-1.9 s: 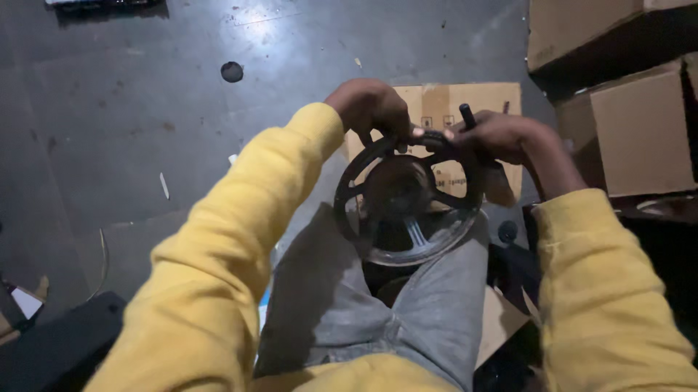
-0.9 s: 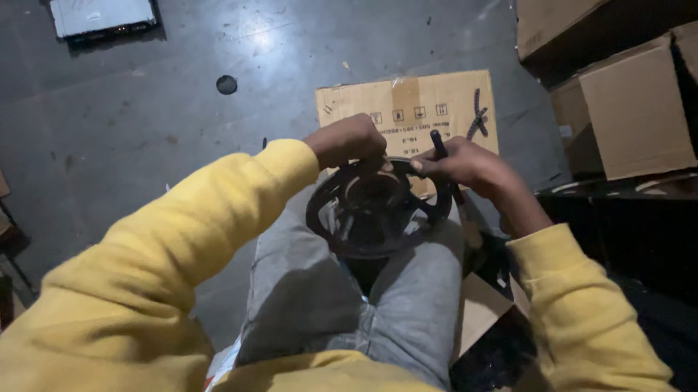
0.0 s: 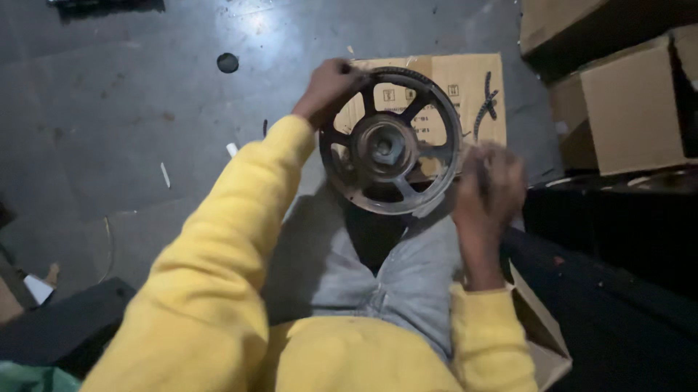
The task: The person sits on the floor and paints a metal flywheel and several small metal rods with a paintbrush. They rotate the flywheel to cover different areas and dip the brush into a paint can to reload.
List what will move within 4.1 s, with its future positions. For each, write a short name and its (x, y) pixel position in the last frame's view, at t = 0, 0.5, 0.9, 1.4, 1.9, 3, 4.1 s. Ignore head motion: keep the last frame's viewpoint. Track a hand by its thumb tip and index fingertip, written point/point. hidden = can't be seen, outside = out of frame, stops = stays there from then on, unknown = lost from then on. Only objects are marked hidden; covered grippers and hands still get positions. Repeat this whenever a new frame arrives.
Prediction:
round metal speaker frame with magnet: (388, 142) (378, 136) (374, 146) (385, 131) (388, 125) (383, 124) (419, 146)
paintbrush with black handle: (482, 174) (418, 101) (404, 76) (329, 117) (372, 170) (383, 130) (481, 297)
left hand: (358, 77)/(358, 87) (312, 127)/(323, 125) (309, 128)/(324, 126) (281, 109)/(324, 105) (287, 107)/(323, 101) (333, 141)/(336, 152) (406, 202)/(421, 199)
right hand: (476, 149)/(482, 152) (441, 117)/(433, 104) (425, 77)/(409, 69) (357, 94)/(340, 106) (357, 168)/(358, 158) (401, 119)/(398, 126) (494, 301)/(491, 304)

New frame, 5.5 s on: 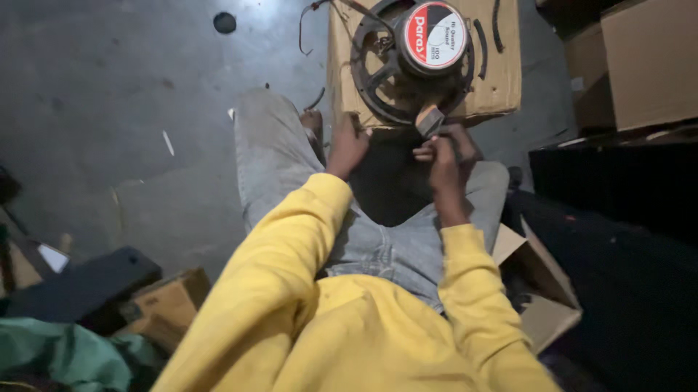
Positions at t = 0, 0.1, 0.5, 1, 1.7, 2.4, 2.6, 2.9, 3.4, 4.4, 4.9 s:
paintbrush with black handle: (434, 128) (448, 108) (424, 89) (390, 67) (391, 71) (416, 40) outside outside outside outside outside
left hand: (370, 132)/(356, 118) (363, 129)/(350, 112) (360, 127)/(361, 105) (369, 128)/(365, 104) (385, 118)/(369, 107) (387, 117)/(368, 100) (371, 92)/(358, 86) (365, 77)/(352, 74) (376, 78)/(351, 75) (364, 30)/(351, 20) (372, 26)/(354, 19)
right hand: (448, 131)/(443, 129) (454, 118)/(449, 115) (422, 110)/(416, 106) (365, 106)/(368, 82) (390, 90)/(399, 82) (407, 32)/(413, 28) outside outside outside outside outside

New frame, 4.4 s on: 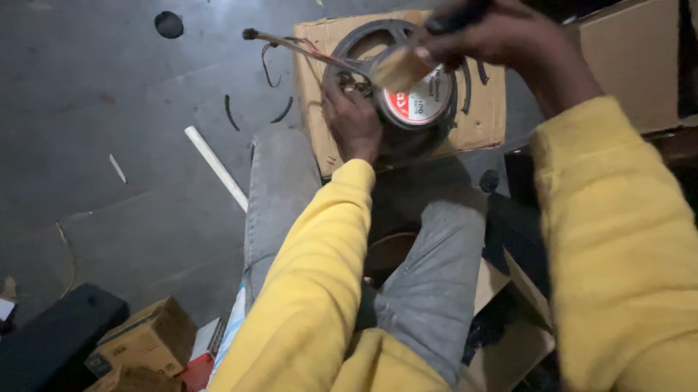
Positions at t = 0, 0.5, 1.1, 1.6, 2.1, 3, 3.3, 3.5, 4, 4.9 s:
round metal speaker frame with magnet: (397, 94) (394, 94) (391, 89) (393, 87) (391, 90) (400, 74) (408, 70) (417, 71) (428, 71) (430, 68)
paintbrush with black handle: (432, 39) (480, 26) (429, 202) (495, 156) (534, 49) (425, 158) (526, 2) outside outside (349, 18)
left hand: (350, 88)/(335, 73) (360, 83)/(339, 72) (361, 87)/(342, 77) (359, 88)/(340, 75) (358, 83)/(343, 77) (354, 79)/(333, 69) (359, 77)/(326, 60) (346, 70)/(322, 55) (354, 71)/(342, 59) (300, 61)/(298, 63)
right hand: (431, 58)/(425, 45) (442, 44)/(447, 12) (442, 193)/(435, 182) (487, 145)/(485, 138) (511, 57)/(512, 51) (431, 135)/(431, 130) (516, 27)/(524, 16) outside outside (327, 15)/(332, 2)

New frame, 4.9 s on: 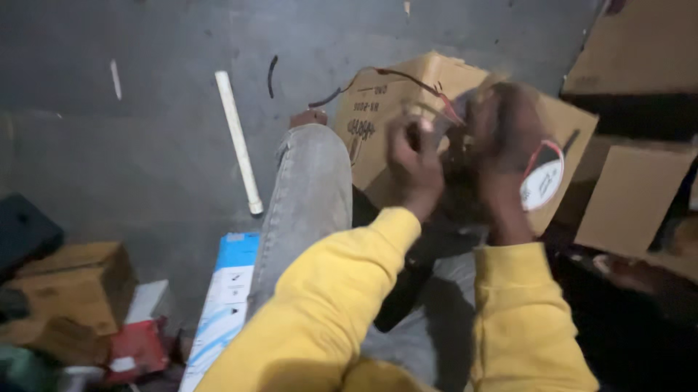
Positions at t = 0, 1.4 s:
round metal speaker frame with magnet: (513, 166) (634, 273)
paintbrush with black handle: (499, 118) (610, 323)
left hand: (427, 122)/(419, 118) (613, 319)/(671, 252)
right hand: (481, 104)/(491, 95) (618, 307)/(611, 299)

